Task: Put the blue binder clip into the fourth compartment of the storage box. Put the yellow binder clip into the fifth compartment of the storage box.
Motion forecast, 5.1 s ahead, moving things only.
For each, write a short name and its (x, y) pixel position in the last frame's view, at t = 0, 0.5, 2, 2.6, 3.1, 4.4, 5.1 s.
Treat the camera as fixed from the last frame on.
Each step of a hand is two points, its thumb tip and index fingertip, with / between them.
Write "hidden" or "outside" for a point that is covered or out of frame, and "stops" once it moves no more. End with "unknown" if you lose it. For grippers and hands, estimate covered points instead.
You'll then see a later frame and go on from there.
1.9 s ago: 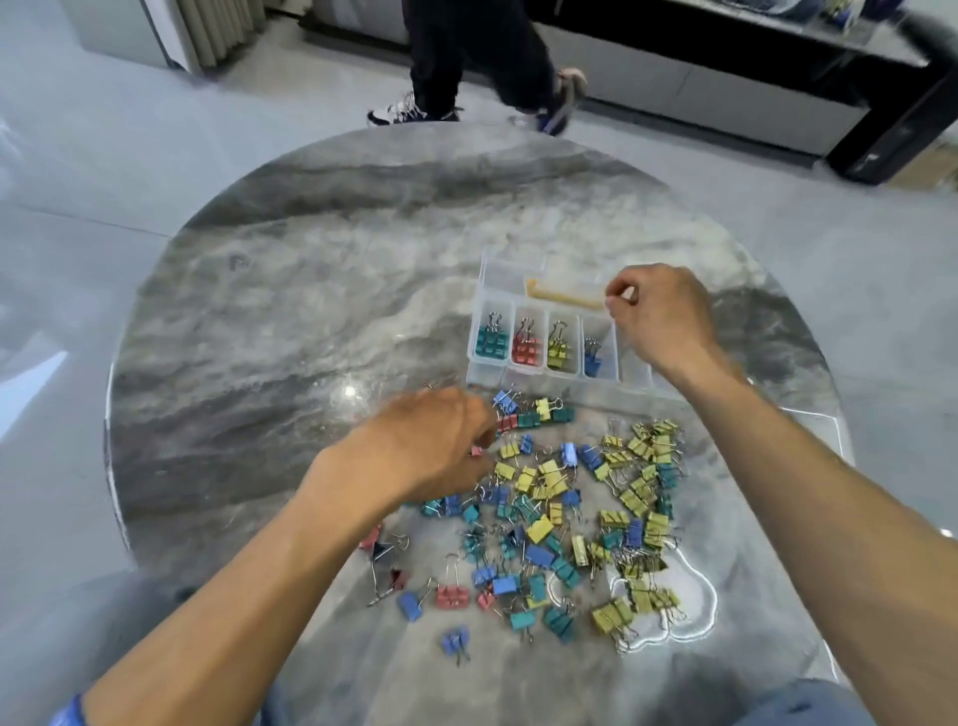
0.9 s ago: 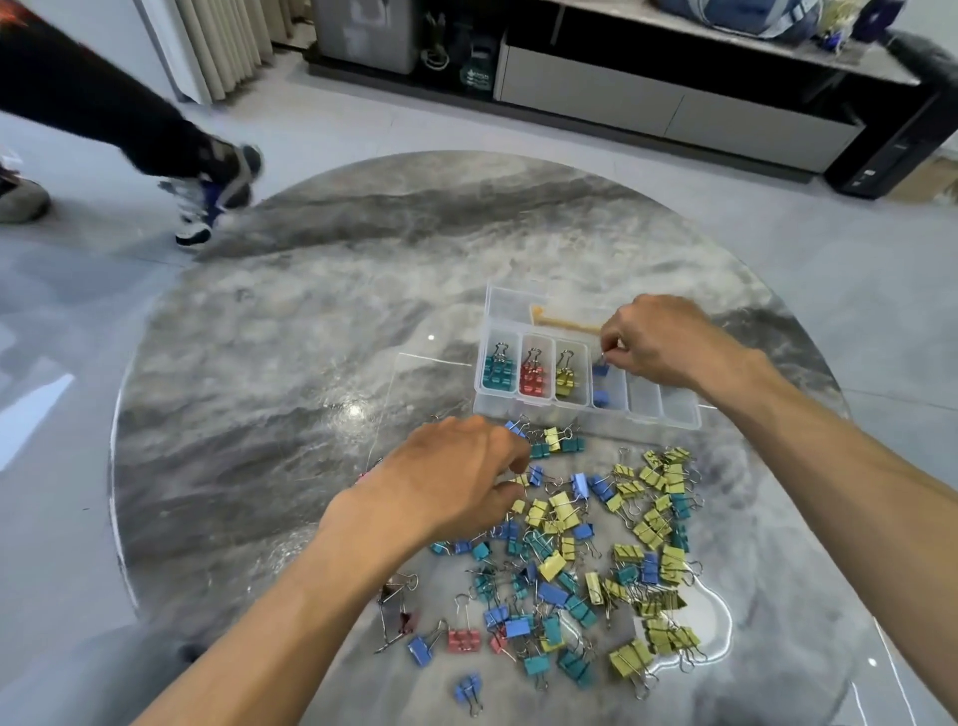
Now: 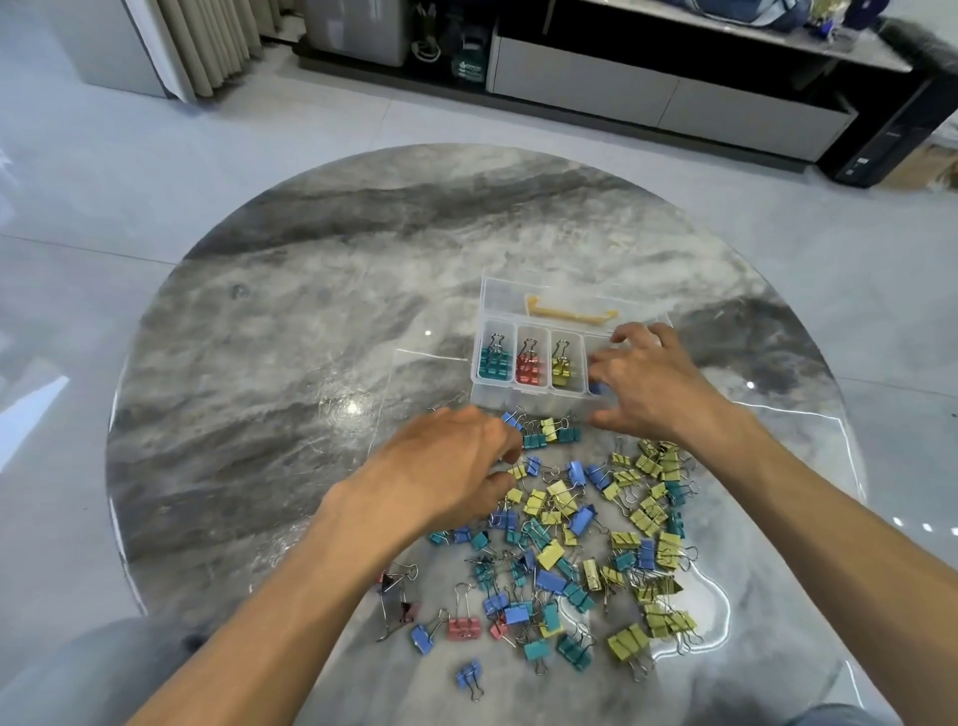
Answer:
blue binder clip: (596, 386) hidden (571, 430) (558, 436) (566, 433) (595, 371) (594, 382)
left hand: (521, 465)/(513, 449) (522, 468)/(514, 452) (558, 410)/(567, 404) (553, 412)/(562, 410) (553, 421)/(561, 406) (556, 421)/(557, 408) (498, 522)/(494, 485)
right hand: (577, 417)/(585, 381) (598, 416)/(598, 387) (570, 401)/(558, 403) (572, 401)/(595, 352) (578, 392)/(574, 389) (601, 352)/(600, 355) (690, 527)/(681, 525)

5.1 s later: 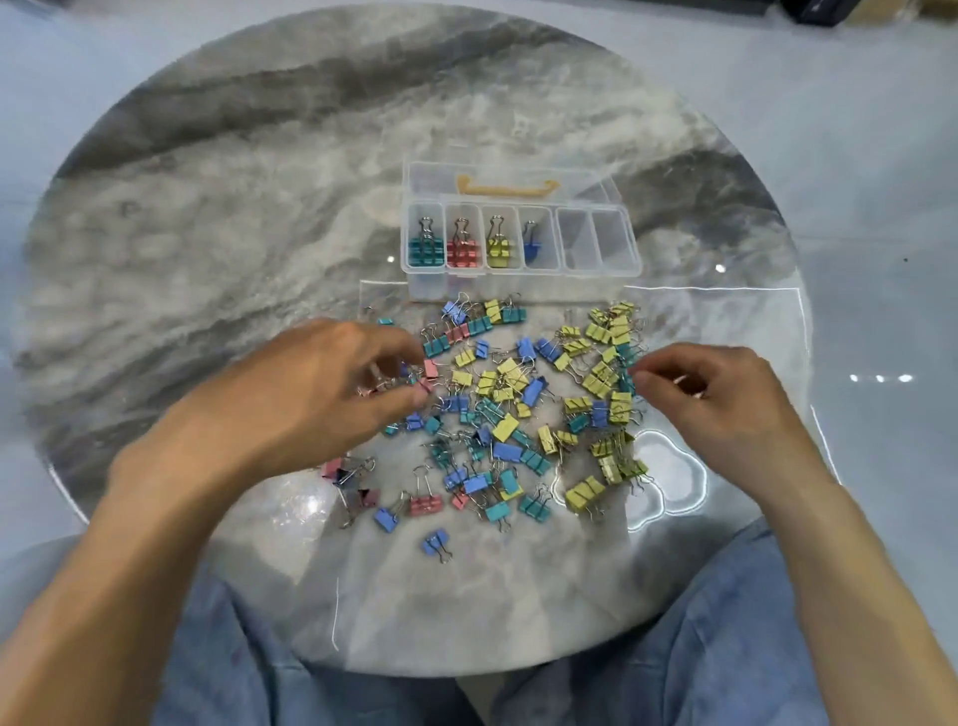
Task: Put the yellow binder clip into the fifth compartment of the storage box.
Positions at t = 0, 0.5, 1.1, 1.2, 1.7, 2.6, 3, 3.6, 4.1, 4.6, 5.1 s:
yellow binder clip: (584, 493) (584, 493) (572, 503) (571, 496) (540, 429) (512, 371) (496, 356) (485, 340) (503, 250) (496, 253) (495, 253)
left hand: (432, 394)/(431, 364) (438, 435)/(440, 398) (443, 421)/(439, 391) (442, 416)/(438, 389) (530, 399)/(517, 392) (508, 353)/(517, 323) (524, 369)/(518, 338) (510, 347)/(503, 317) (458, 317)/(463, 298) (452, 315)/(462, 298) (430, 313)/(448, 291)
right hand: (632, 378)/(622, 376) (643, 402)/(635, 392) (566, 514)/(581, 488) (565, 495)/(578, 477) (541, 403)/(549, 418) (546, 352)/(535, 365) (535, 357)/(525, 369) (535, 339)/(531, 335) (507, 219)/(510, 223) (500, 242)/(499, 243) (548, 365)/(551, 348)

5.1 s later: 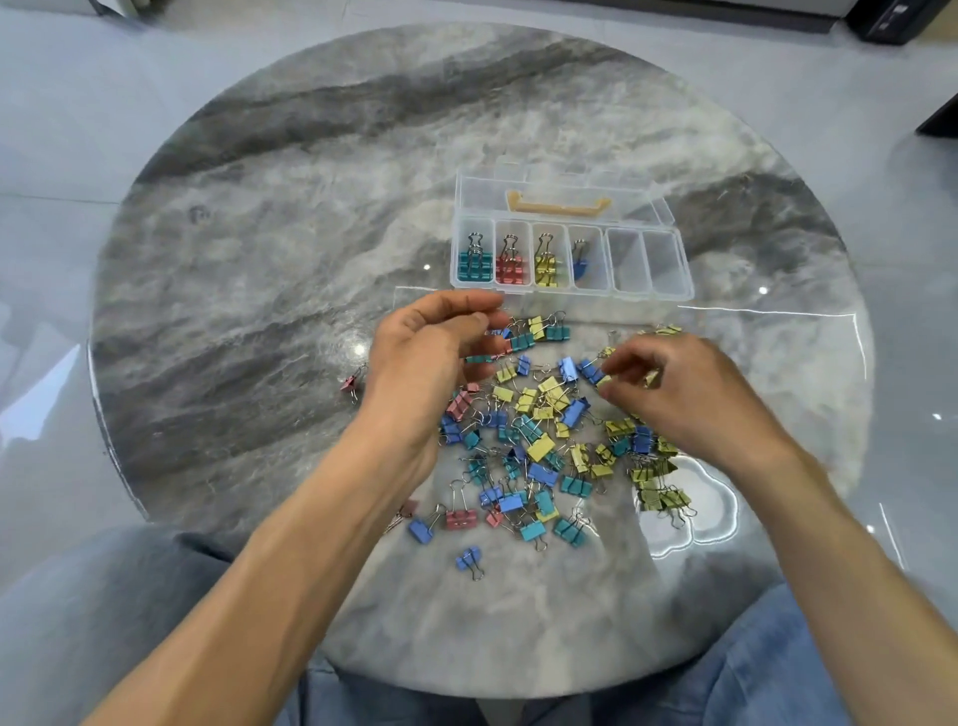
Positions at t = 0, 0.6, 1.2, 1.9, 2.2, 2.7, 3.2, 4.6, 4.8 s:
yellow binder clip: hidden (552, 349) (539, 346) (550, 347) (524, 331) (538, 320) (545, 270) stops
left hand: (480, 328)/(501, 307) (519, 348)/(533, 334) (532, 344)/(522, 342) (546, 331)/(545, 335) (538, 333)/(525, 331) (514, 296)/(511, 305) (433, 249)/(450, 259) (447, 261)/(455, 264) (444, 260)/(453, 262)
right hand: (594, 385)/(597, 369) (569, 346)/(569, 323) (554, 341)/(566, 343) (564, 342)/(593, 335) (571, 329)/(557, 327) (585, 307)/(582, 295) (555, 244)/(562, 248) (543, 271)/(556, 260) (624, 247)/(638, 248)

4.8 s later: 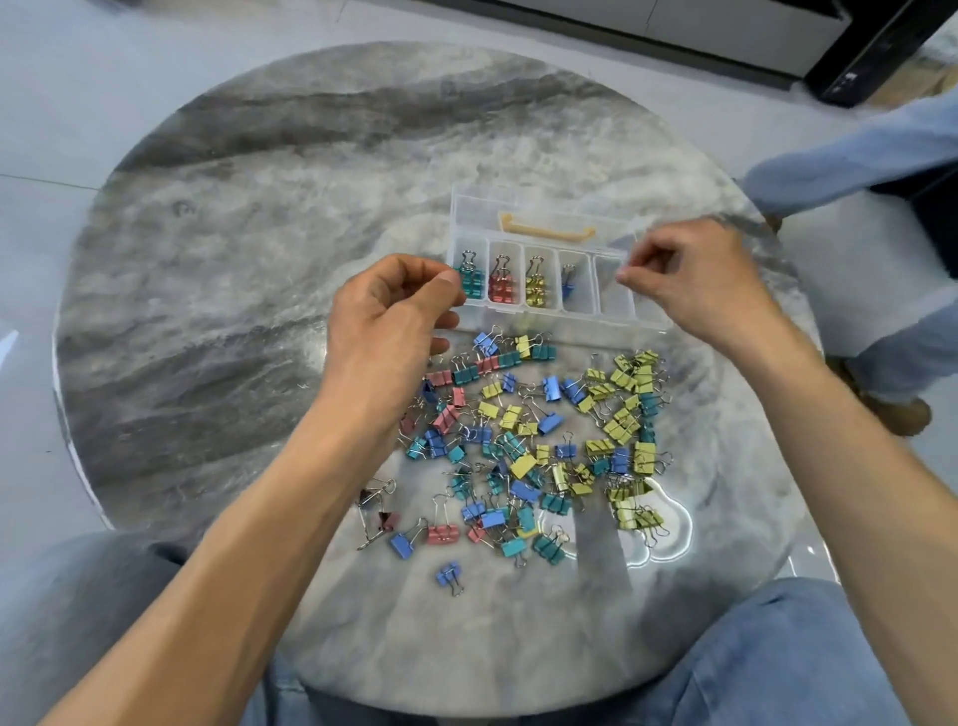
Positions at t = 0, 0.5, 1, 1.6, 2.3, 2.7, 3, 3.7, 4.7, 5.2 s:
yellow binder clip: hidden (656, 372) (560, 333) (521, 324) (510, 329) (504, 328) (597, 272) (629, 266) (580, 275) (558, 281)
left hand: (447, 278)/(455, 281) (449, 292)/(458, 294) (543, 343)/(567, 369) (535, 349)/(511, 358) (531, 336)/(503, 294) (516, 335)/(507, 312) (525, 251)/(535, 254) (538, 295)/(536, 291) (528, 277)/(535, 275) (526, 277)/(534, 276)
right hand: (613, 276)/(625, 277) (657, 368)/(673, 395) (573, 345)/(565, 378) (553, 341)/(545, 372) (545, 343)/(520, 372) (535, 347)/(531, 355) (626, 296)/(621, 295) (655, 290)/(652, 293) (608, 277)/(603, 280) (574, 253)/(574, 264)

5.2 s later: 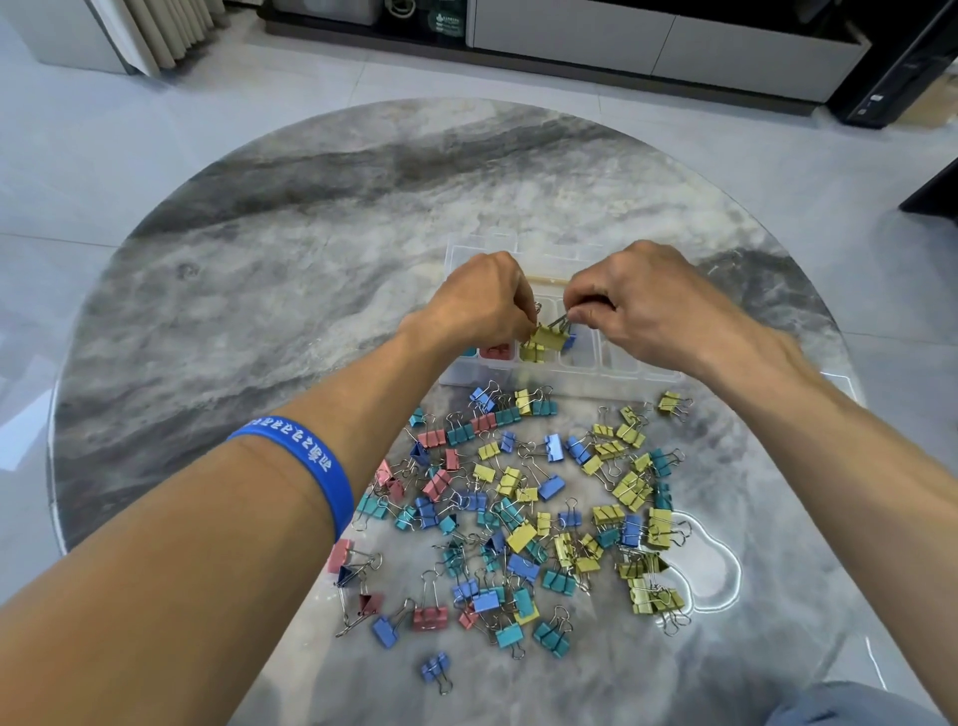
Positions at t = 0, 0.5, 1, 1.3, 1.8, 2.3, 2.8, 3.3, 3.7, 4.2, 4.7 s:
yellow binder clip: (548, 340) (588, 319) (592, 319) (587, 323) (560, 341) (539, 345) (526, 350) stops
left hand: (522, 329)/(530, 327) (521, 332)/(525, 322) (525, 324)/(517, 296) (531, 324)/(520, 302) (537, 322)/(528, 323) (526, 315)/(520, 316) (518, 327)/(531, 330) (438, 377)/(449, 376) (427, 391)/(431, 383) stops
right hand: (567, 306)/(569, 318) (622, 300)/(619, 303) (630, 302)/(629, 306) (624, 309)/(624, 312) (585, 318)/(590, 323) (542, 312)/(540, 321) (534, 346)/(537, 340) (632, 368)/(623, 368) (562, 364)/(545, 320) (581, 327)/(527, 295) (559, 317)/(532, 299)

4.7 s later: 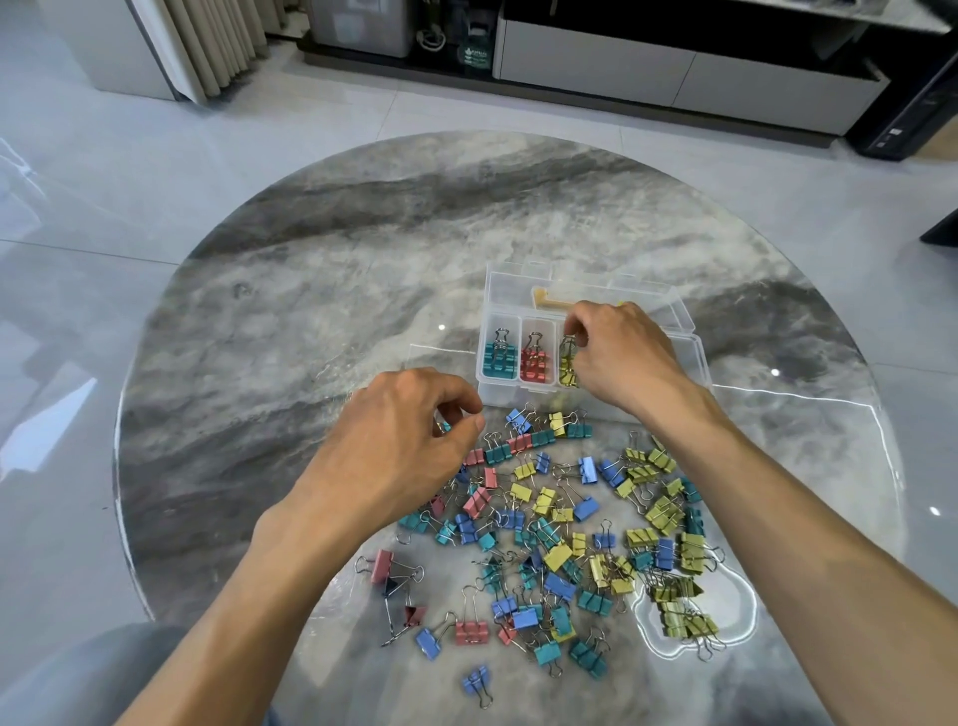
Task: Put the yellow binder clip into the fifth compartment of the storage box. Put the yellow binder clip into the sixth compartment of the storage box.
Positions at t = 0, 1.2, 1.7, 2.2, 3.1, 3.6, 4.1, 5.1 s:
left hand: (484, 407)/(483, 403) (480, 403)/(479, 397) (473, 397)/(473, 391) (446, 433)/(445, 410) (406, 506)/(415, 441) (415, 488)/(406, 466) (420, 477)/(412, 443) (501, 552)/(542, 505)
right hand: (596, 344)/(569, 325) (608, 360)/(573, 366) (635, 359)/(591, 352) (622, 468)/(594, 455) (548, 511)/(534, 480) (527, 594)/(527, 591) (410, 646)/(403, 630) (651, 562)/(645, 548)

